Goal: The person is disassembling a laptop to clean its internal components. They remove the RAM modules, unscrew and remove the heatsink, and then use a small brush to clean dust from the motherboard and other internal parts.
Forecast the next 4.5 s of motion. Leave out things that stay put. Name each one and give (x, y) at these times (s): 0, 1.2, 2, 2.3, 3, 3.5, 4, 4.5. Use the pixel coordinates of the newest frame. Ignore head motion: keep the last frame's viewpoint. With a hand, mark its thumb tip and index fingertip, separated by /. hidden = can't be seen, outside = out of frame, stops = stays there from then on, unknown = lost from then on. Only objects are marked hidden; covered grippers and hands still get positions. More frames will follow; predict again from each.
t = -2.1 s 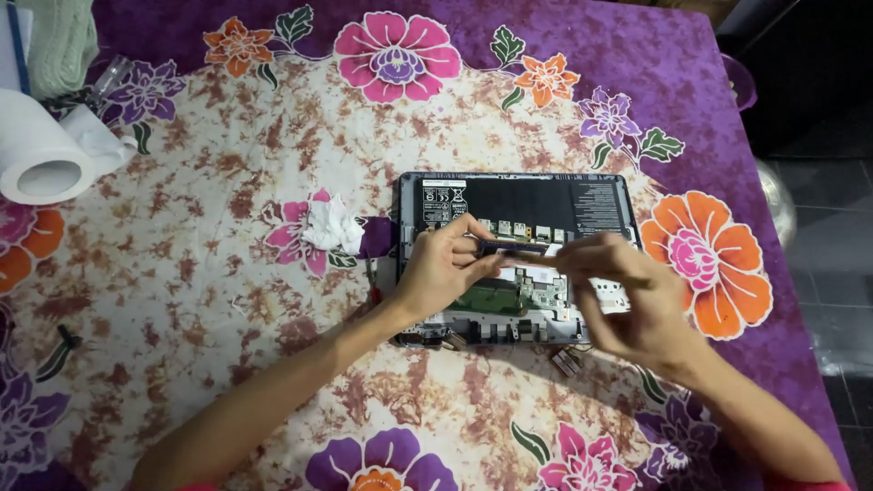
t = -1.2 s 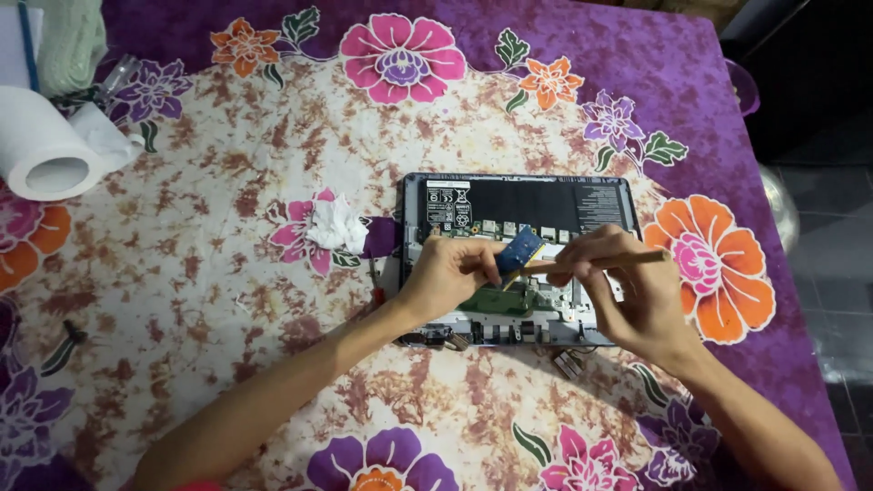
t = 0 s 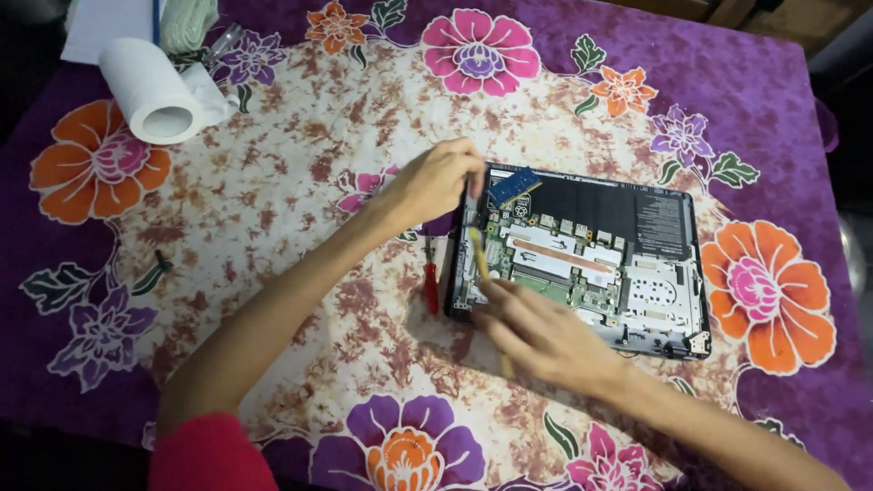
small wooden-handled brush: (491, 297) (434, 268) stops
red screwdriver: (431, 280) (490, 276) (621, 229) (622, 237) (564, 241) (556, 235) (549, 231) (548, 244)
left hand: (460, 180)/(469, 200) (487, 258)/(471, 242) (509, 295)/(510, 231) (516, 305)/(513, 238) (504, 280)/(504, 258) (499, 278)/(500, 268) (512, 247)/(518, 233) (532, 261)/(544, 252)
right hand: (488, 324)/(477, 317) (499, 311)/(477, 298) (659, 211)/(644, 206) (638, 227)/(634, 222) (548, 246)/(549, 237) (546, 243)/(544, 235) (540, 246)/(542, 231) (556, 250)/(555, 237)

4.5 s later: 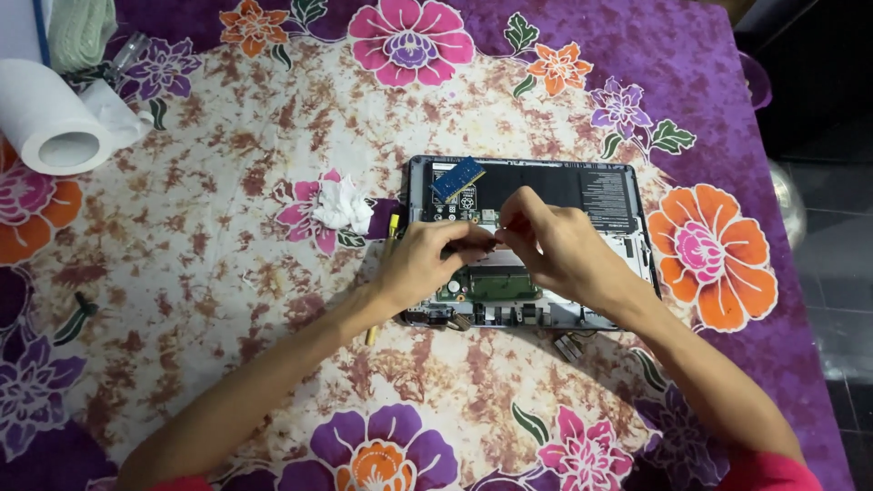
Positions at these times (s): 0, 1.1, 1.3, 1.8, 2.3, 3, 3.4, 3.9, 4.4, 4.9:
red screwdriver: (499, 235) (498, 237) (492, 236) (490, 235) (498, 223) (494, 230) (500, 227) (503, 216) (498, 227) (502, 225)
left hand: (484, 255)/(495, 244) (484, 255)/(489, 244) (485, 250)/(487, 246) (501, 248)/(486, 239) (518, 253)/(500, 237) (517, 243)/(512, 250) (509, 238)/(507, 245) (502, 234)/(511, 245) (495, 245)/(487, 254) (506, 242)/(494, 237)
right hand: (506, 241)/(503, 229) (504, 240)/(502, 227) (493, 244)/(487, 235) (499, 237)/(498, 233) (509, 233)/(512, 240) (506, 224)/(506, 240) (503, 230)/(500, 231) (496, 228)/(505, 221) (498, 232)/(503, 234) (502, 220)/(502, 226)

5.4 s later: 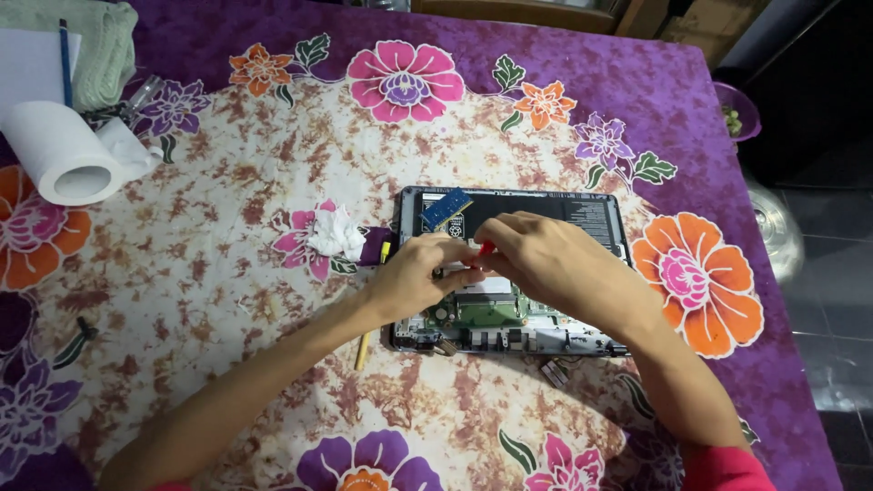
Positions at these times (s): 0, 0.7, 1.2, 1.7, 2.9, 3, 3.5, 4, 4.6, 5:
red screwdriver: (486, 251) (477, 262) (477, 260) (478, 260) (475, 260) (476, 261) (483, 251) (497, 237) (473, 250) (451, 251)
left hand: (482, 277)/(484, 271) (475, 278)/(480, 270) (479, 274)/(479, 264) (483, 278)/(474, 262) (480, 275)/(469, 274) (481, 276)/(471, 269) (484, 277)/(490, 242) (451, 263)/(458, 241) (462, 264)/(462, 217) (452, 264)/(456, 229)
right hand: (484, 259)/(490, 254) (478, 258)/(489, 269) (485, 255)/(480, 265) (471, 270)/(477, 266) (479, 260)/(485, 267) (476, 268)/(484, 269) (493, 247)/(499, 251) (512, 227)/(514, 229) (479, 244)/(485, 240) (453, 246)/(451, 242)

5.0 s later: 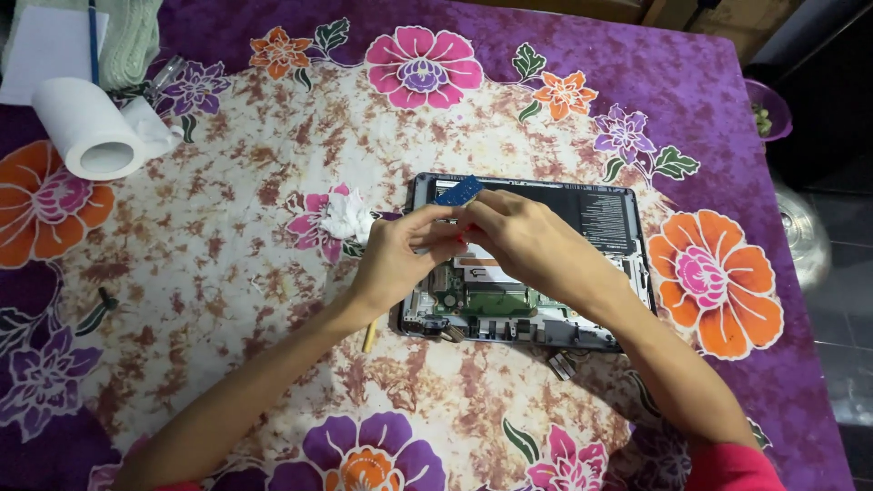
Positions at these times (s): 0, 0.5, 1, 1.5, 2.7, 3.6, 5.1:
red screwdriver: (464, 237) (476, 227) (529, 230) (522, 226) stops
left hand: (464, 250)/(470, 215) (446, 235)/(461, 214) (413, 252)/(440, 249) stops
right hand: (466, 232)/(464, 228) (484, 222)/(482, 224) (531, 219)/(539, 226) (526, 217)/(528, 220) (517, 221)/(526, 222) (519, 219)/(528, 218) (518, 211)/(528, 214)

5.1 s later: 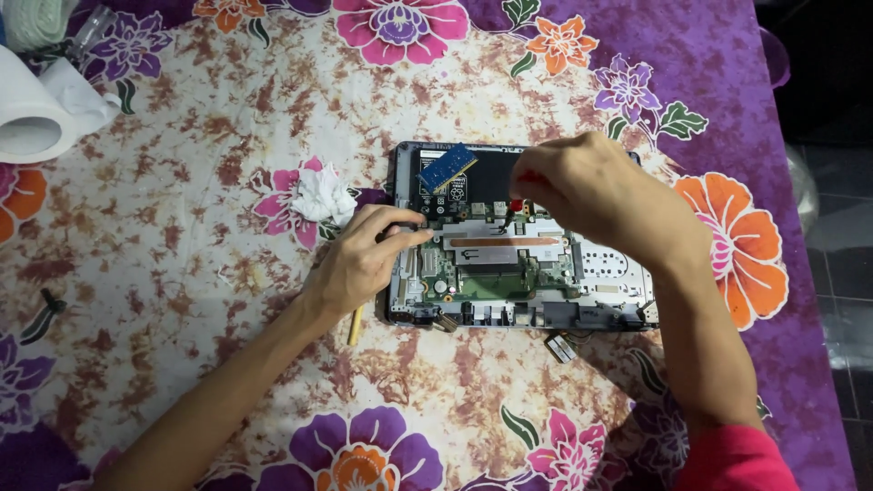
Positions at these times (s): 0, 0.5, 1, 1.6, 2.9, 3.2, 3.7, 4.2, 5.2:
red screwdriver: (520, 199) (538, 180) (519, 211) (518, 209) (526, 195) (520, 201) (527, 196) (529, 186) (529, 198)
left hand: (397, 232)/(427, 229) (397, 231)/(427, 238) (400, 231)/(424, 239) (520, 219)/(537, 165) (529, 220)/(532, 208) (526, 219)/(526, 214) (521, 210)/(520, 210) (527, 212)/(529, 199) (530, 210)/(530, 210)
right hand: (514, 187)/(524, 189) (536, 165)/(543, 180) (519, 210)/(519, 220) (515, 219)/(509, 218) (528, 199)/(527, 206) (532, 203)/(535, 211) (527, 202)/(528, 200) (531, 199)/(530, 188) (536, 202)/(540, 205)

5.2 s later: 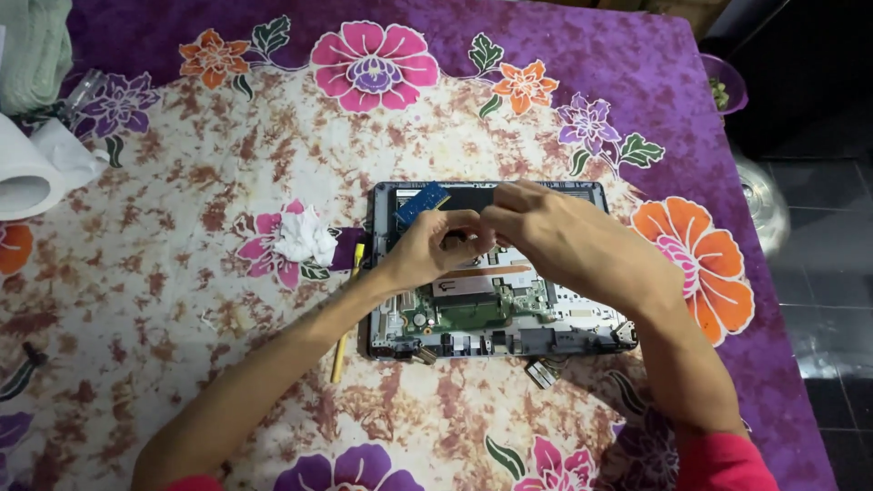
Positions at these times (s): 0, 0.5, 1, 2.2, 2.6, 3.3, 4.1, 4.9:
red screwdriver: (494, 235) (494, 226) (501, 230) (523, 191) (504, 197) (560, 246) (569, 237) hidden
silver heatsink with copper pipe: (483, 273) (483, 273) (483, 273) (483, 273) (483, 273) (477, 274) (480, 275) (414, 230)
left hand: (497, 245)/(497, 245) (496, 250)/(496, 237) (488, 237)/(502, 221) (479, 214)/(484, 157) (481, 238)/(482, 158) (416, 279)/(435, 260) (427, 298)/(450, 253) (350, 221)/(350, 221)
right hand: (499, 239)/(503, 241) (502, 232)/(501, 232) (504, 232)/(506, 232) (531, 194)/(531, 176) (516, 200)/(518, 179) (573, 264)/(567, 240) (571, 252)/(564, 239) (515, 216)/(511, 207)

